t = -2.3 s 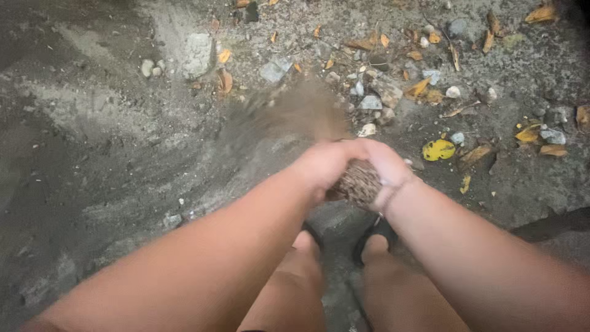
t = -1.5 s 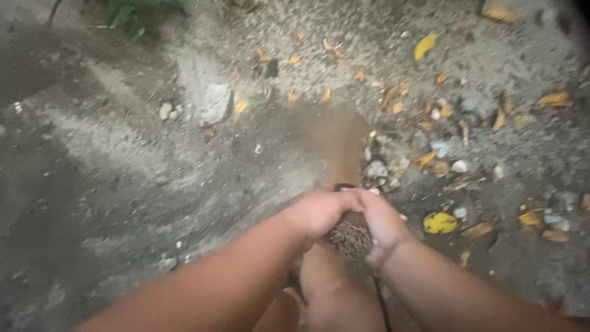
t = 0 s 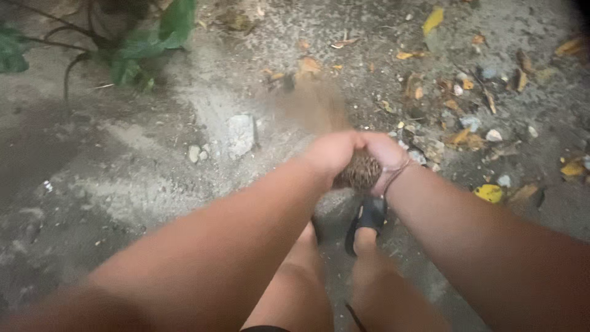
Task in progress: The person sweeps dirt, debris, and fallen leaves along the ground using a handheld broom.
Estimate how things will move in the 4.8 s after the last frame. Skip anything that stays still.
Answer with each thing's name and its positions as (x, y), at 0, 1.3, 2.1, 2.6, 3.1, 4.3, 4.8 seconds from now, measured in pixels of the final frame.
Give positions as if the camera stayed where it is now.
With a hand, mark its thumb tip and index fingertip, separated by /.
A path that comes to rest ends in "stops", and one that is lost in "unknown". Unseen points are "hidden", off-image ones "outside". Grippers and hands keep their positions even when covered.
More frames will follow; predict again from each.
stick broom: (339, 134) (479, 186) (565, 161) (396, 63) (386, 63) outside outside
left hand: (360, 139)/(368, 142) (534, 186)/(500, 190) outside (426, 93)/(388, 95) (409, 74)/(401, 92) outside outside
right hand: (346, 134)/(328, 142) (504, 189)/(491, 208) (576, 160)/(556, 170) (399, 81)/(369, 106) (393, 87)/(381, 88) outside outside

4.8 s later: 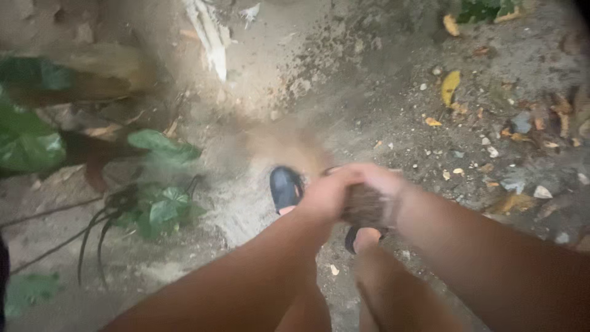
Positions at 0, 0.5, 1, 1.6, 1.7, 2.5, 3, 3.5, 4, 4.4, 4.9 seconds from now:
stick broom: (318, 171) (250, 163) (316, 118) (263, 148) (288, 134) (234, 146) (391, 55) (201, 150) (343, 61) (297, 94) (547, 12)
left hand: (355, 175)/(355, 182) (268, 201)/(273, 179) (326, 141)/(325, 138) (289, 148)/(302, 158) (306, 147)/(311, 157) (280, 159)/(249, 168) (371, 84)/(365, 65) (226, 149)/(233, 159) (303, 113)/(308, 79) (320, 114)/(299, 111) (527, 42)/(498, 27)
right hand: (337, 165)/(325, 177) (254, 194)/(251, 200) (320, 132)/(308, 137) (271, 151)/(261, 168) (300, 147)/(287, 162) (250, 155)/(239, 177) (366, 64)/(353, 63) (211, 158)/(214, 160) (308, 88)/(300, 85) (304, 99)/(286, 113) (530, 31)/(503, 33)

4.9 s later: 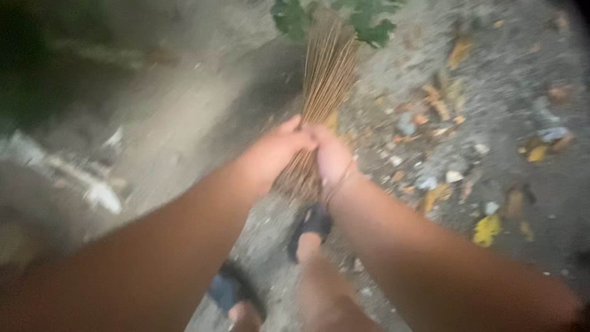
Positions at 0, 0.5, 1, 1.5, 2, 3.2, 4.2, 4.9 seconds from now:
stick broom: (320, 106) (390, 187) (340, 166) (348, 29) (172, 48) outside outside outside
left hand: (312, 143)/(298, 120) (433, 205)/(402, 203) (388, 216)/(335, 173) (312, 53)/(321, 44) (190, 48)/(198, 75) outside outside outside
right hand: (313, 128)/(297, 133) (404, 199)/(388, 209) (360, 188)/(342, 208) (324, 75)/(316, 78) (200, 75)/(185, 80) outside outside outside

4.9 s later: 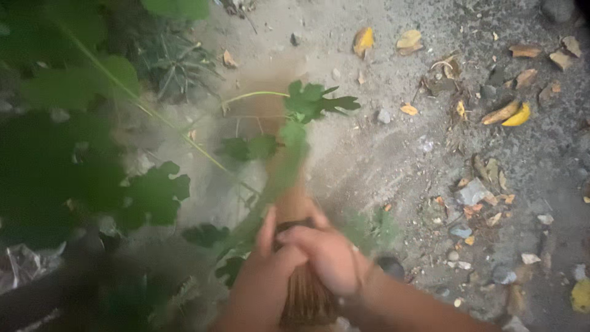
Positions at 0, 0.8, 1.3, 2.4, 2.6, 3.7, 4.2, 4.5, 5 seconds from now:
stick broom: (291, 203) (312, 122) outside outside outside outside (512, 194) (566, 99) outside
left hand: (302, 244)/(284, 213) (340, 141)/(338, 132) outside outside outside outside (537, 177)/(484, 165) (551, 101)/(518, 123) (518, 269)/(487, 243)
right hand: (295, 231)/(289, 210) (326, 135)/(309, 139) outside/(583, 27) outside outside outside/(571, 43) (517, 187)/(480, 190) (572, 108)/(535, 99) (439, 328)/(410, 318)

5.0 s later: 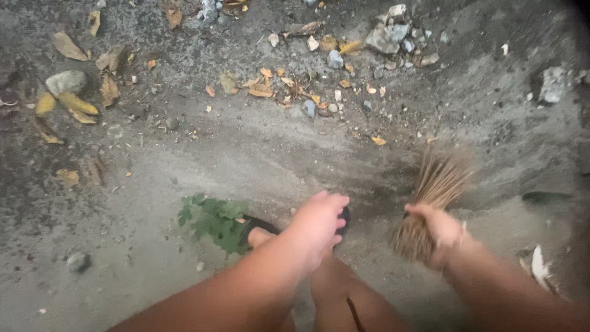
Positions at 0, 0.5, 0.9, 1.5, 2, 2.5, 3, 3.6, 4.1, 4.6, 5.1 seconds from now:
stick broom: (430, 203) (399, 163) (460, 160) (376, 64) (281, 14) outside (477, 56) (452, 58) (393, 49) outside outside
left hand: (344, 201)/(327, 193) (353, 181)/(354, 184) (365, 150)/(363, 156) (272, 94)/(278, 104) (250, 89)/(257, 103) (269, 79)/(275, 93) (357, 54)/(356, 67) (361, 56)/(359, 68) (336, 63)/(338, 75) (293, 23)/(294, 42) (290, 51)/(286, 70)
right hand: (410, 211)/(409, 221) (434, 197)/(409, 183) (446, 159)/(435, 181) (368, 88)/(371, 85) (303, 37)/(293, 33) outside/(315, 20) (475, 65)/(469, 72) (472, 72)/(458, 77) (398, 52)/(385, 72) outside outside

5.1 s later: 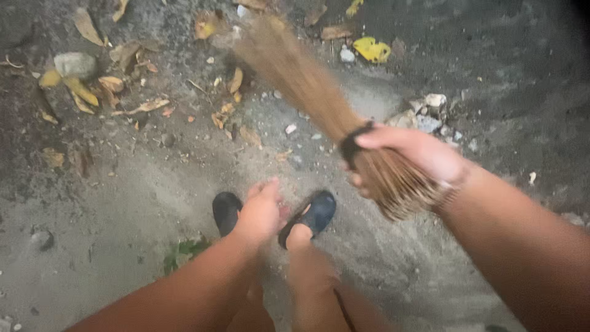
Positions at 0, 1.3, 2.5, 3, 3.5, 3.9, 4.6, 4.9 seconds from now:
stick broom: (332, 120) (314, 54) (84, 170) (147, 213) (81, 152) (32, 102) (176, 57) (214, 48)
broad yellow leaf with dark spots: (372, 49) (232, 58) (176, 77) (176, 77) (155, 76) (7, 5) hidden hidden
left hand: (275, 179)/(271, 181) (310, 75)/(312, 92) (89, 187)/(128, 194) (115, 191)/(139, 206) (71, 165)/(97, 169) (51, 125)/(75, 126) (141, 85)/(164, 90) (123, 46)/(145, 52)
right hand: (358, 143)/(340, 144) (334, 67)/(326, 81) (73, 198)/(88, 187) (145, 221)/(136, 220) (49, 162)/(62, 159) (13, 116)/(22, 133) (162, 52)/(179, 77) (179, 76)/(212, 90)

